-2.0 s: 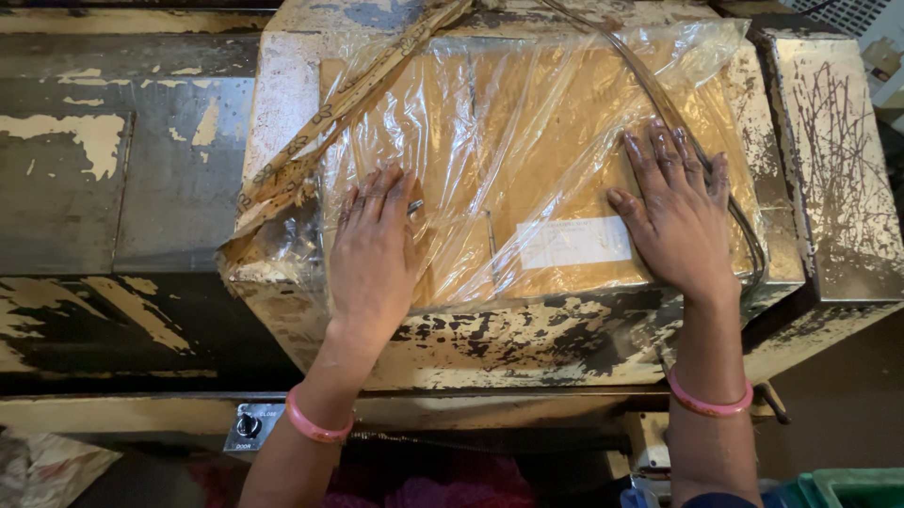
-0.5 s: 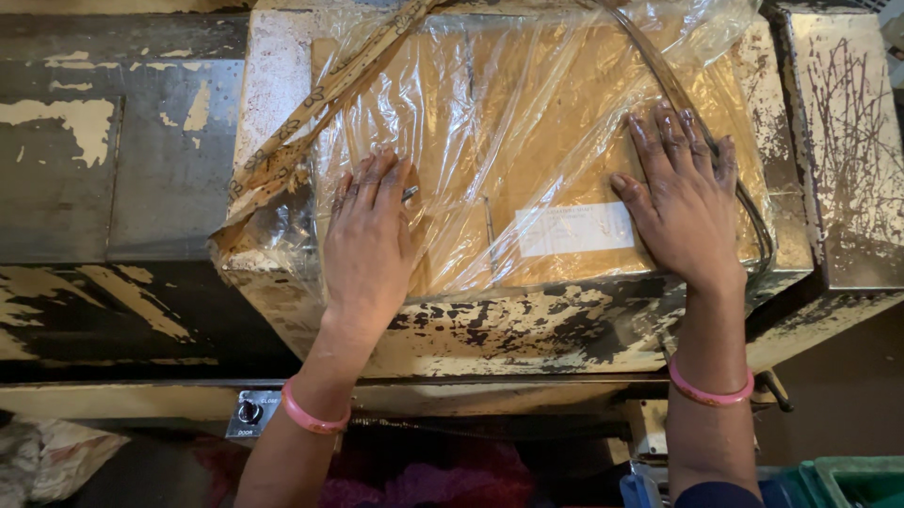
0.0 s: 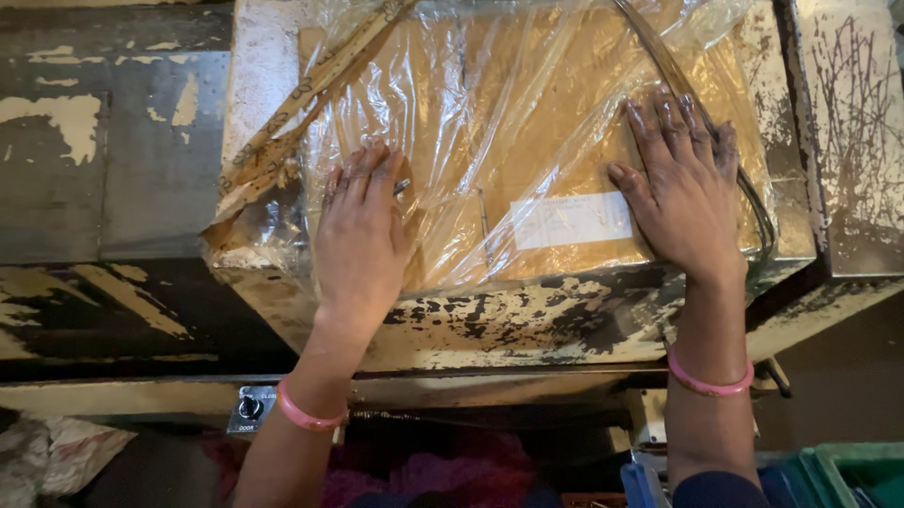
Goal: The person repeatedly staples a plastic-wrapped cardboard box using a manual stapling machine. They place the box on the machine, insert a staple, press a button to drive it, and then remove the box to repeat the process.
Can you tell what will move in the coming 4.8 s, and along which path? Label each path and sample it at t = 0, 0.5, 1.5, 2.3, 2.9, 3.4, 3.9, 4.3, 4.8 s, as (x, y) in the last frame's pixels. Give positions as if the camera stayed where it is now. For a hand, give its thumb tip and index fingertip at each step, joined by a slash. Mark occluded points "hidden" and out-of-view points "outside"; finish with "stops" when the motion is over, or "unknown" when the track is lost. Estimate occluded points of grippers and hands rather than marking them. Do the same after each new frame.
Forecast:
sliding machine door topped with plastic-wrapped cardboard: (508, 176) (508, 176) (508, 176) (508, 176) (508, 176) (508, 176) (508, 176) (508, 176) (524, 240)
slim steel pin: (401, 186) (395, 189) (396, 188) (387, 190) (377, 191) (372, 206) (558, 284) (680, 336) (762, 412)
left hand: (416, 211)/(389, 153) (407, 213)/(386, 155) (408, 210)/(386, 154) (394, 208)/(382, 158) (367, 208)/(377, 161) (362, 216)/(383, 180) (611, 409)/(630, 384) (636, 338)/(642, 310) (681, 335)/(680, 352)
right hand: (612, 163)/(632, 100) (610, 165)/(631, 103) (611, 166)/(634, 101) (607, 172)/(630, 106) (602, 169)/(628, 108) (601, 198)/(640, 137) (585, 419)/(590, 370) (675, 369)/(656, 349) (774, 422)/(768, 405)

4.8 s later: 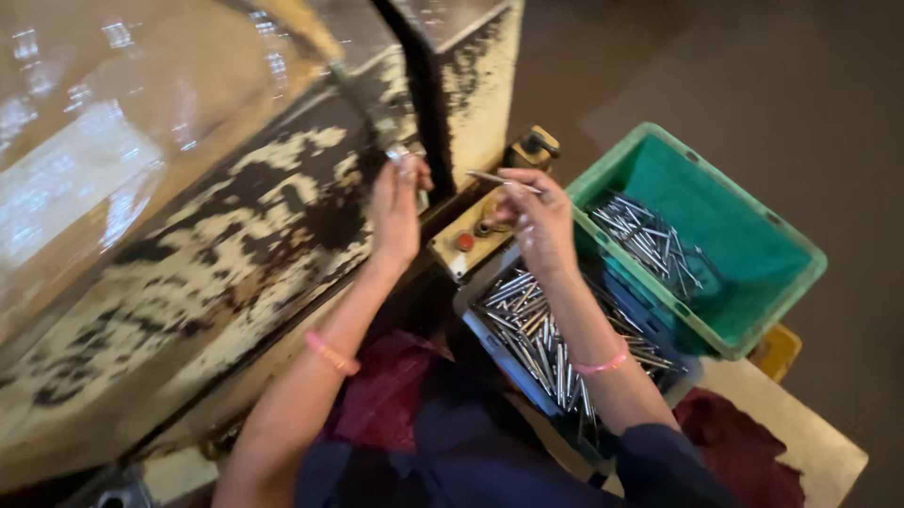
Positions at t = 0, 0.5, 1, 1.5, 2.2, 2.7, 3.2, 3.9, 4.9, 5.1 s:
sliding machine door topped with plastic-wrapped cardboard: (127, 183) outside outside outside outside outside outside outside stops
slim steel pin: (503, 182) (500, 161) (326, 204) (209, 197) (115, 131) (37, 75) (23, 83) hidden hidden hidden
left hand: (407, 161)/(424, 175) (356, 179)/(378, 192) (106, 380)/(157, 384) (96, 406)/(148, 403) (130, 402)/(178, 407) (137, 419)/(180, 409) (140, 427)/(184, 419) (107, 504)/(81, 494) (129, 505)/outside (145, 494)/outside
right hand: (513, 185)/(505, 173) (524, 155)/(506, 156) (342, 189)/(327, 195) (195, 194)/(186, 197) outside outside/(8, 11) outside (11, 53)/(26, 75) (15, 68)/outside outside

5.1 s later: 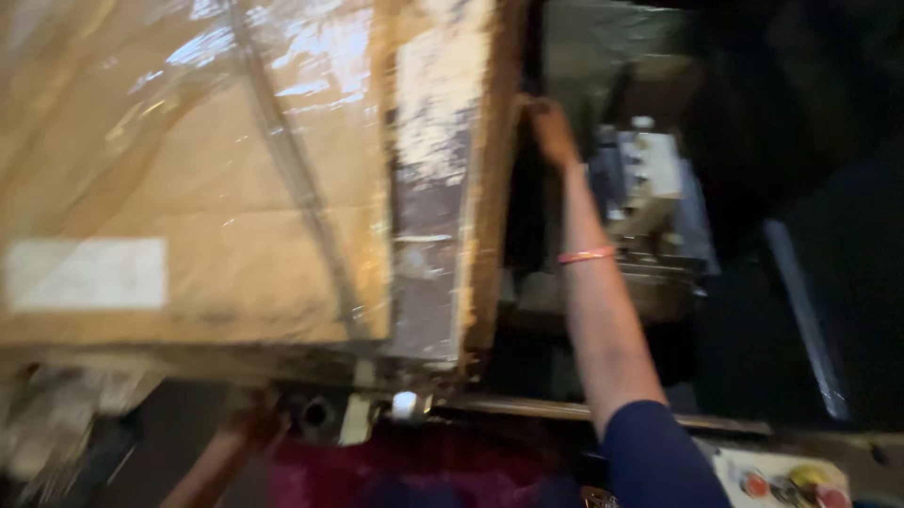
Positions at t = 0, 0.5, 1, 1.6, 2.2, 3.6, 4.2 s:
sliding machine door topped with plastic-wrapped cardboard: (155, 183) (155, 183) (155, 183) (155, 183) (274, 271) (537, 290) (649, 282)
left hand: (302, 411)/(281, 413) (295, 408)/(279, 411) (303, 396)/(291, 396) (296, 391)/(278, 388) (392, 430)/(376, 392) outside/(770, 437) (748, 451)/(795, 416)
right hand: (515, 87)/(502, 82) (503, 76)/(496, 98) (506, 78)/(497, 106) (502, 93)/(503, 102) (589, 344)/(591, 345) outside (899, 323)/outside

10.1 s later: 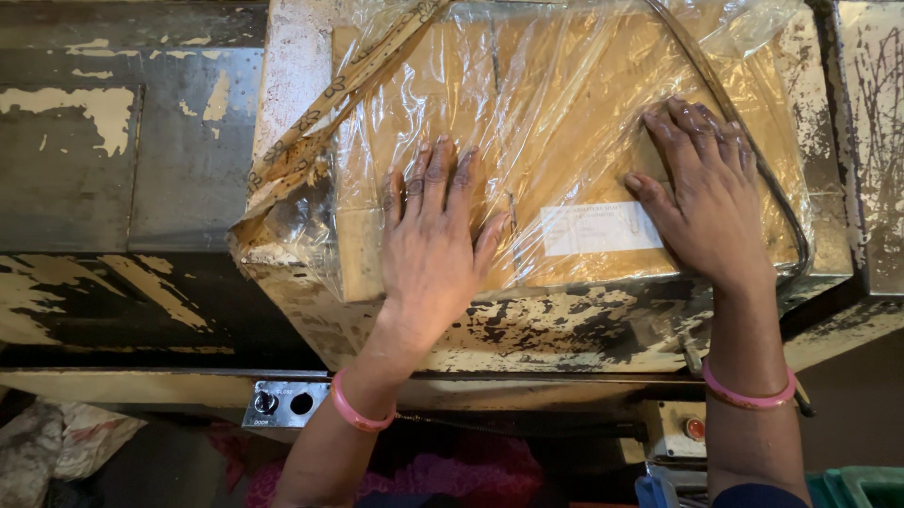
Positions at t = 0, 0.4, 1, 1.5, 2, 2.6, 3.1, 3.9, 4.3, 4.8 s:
sliding machine door topped with plastic-wrapped cardboard: (540, 175) (540, 175) (540, 175) (540, 175) (540, 175) (540, 175) (500, 289) (436, 271) (258, 232) (168, 210)
slim steel pin: hidden hidden hidden hidden hidden hidden hidden (791, 501) (680, 392) (515, 218)
left hand: (505, 216)/(464, 150) (503, 217)/(464, 150) (503, 215)/(462, 151) (455, 225)/(427, 169) (489, 307)/(454, 232) (615, 348)/(592, 277) (741, 401)/(714, 366) (671, 339)/(681, 348) (430, 328)/(430, 357) (398, 361)/(395, 388)

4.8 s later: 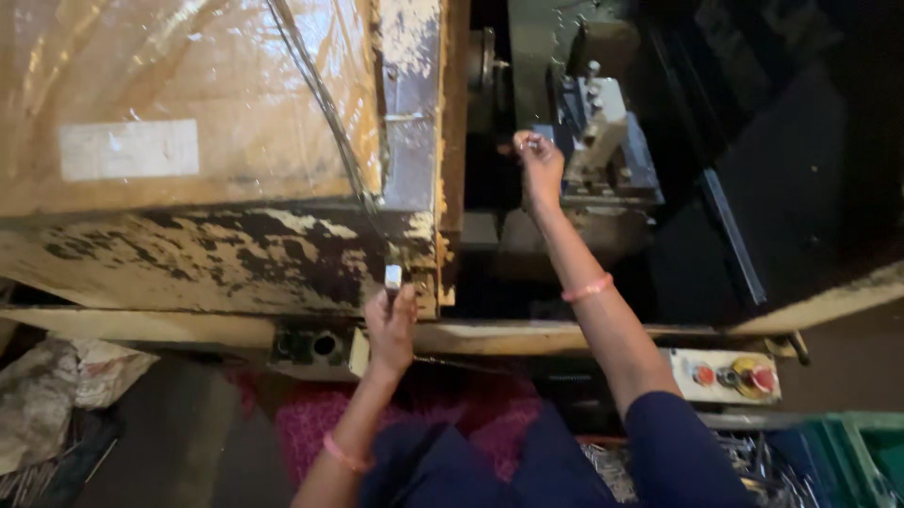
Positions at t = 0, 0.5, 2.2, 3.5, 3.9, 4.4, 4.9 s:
sliding machine door topped with plastic-wrapped cardboard: (162, 120) (151, 133) (234, 206) (234, 206) (128, 124) (133, 105) (374, 191)
slim steel pin: (501, 65) hidden hidden hidden (495, 166) (574, 229) hidden
slim steel pin: (534, 144) hidden hidden hidden (486, 54) (486, 54) hidden
left hand: (407, 289)/(404, 315) (410, 332)/(410, 348) (279, 359)/(265, 362) (290, 350)/(269, 357) (395, 319)/(365, 287) (432, 306)/(374, 266) (602, 364)/(550, 294)
right hand: (509, 118)/(506, 121) (501, 45)/(512, 39) (515, 29)/(496, 32) (474, 30)/(475, 56) (479, 145)/(459, 132) (566, 212)/(542, 191) (689, 334)/(670, 324)

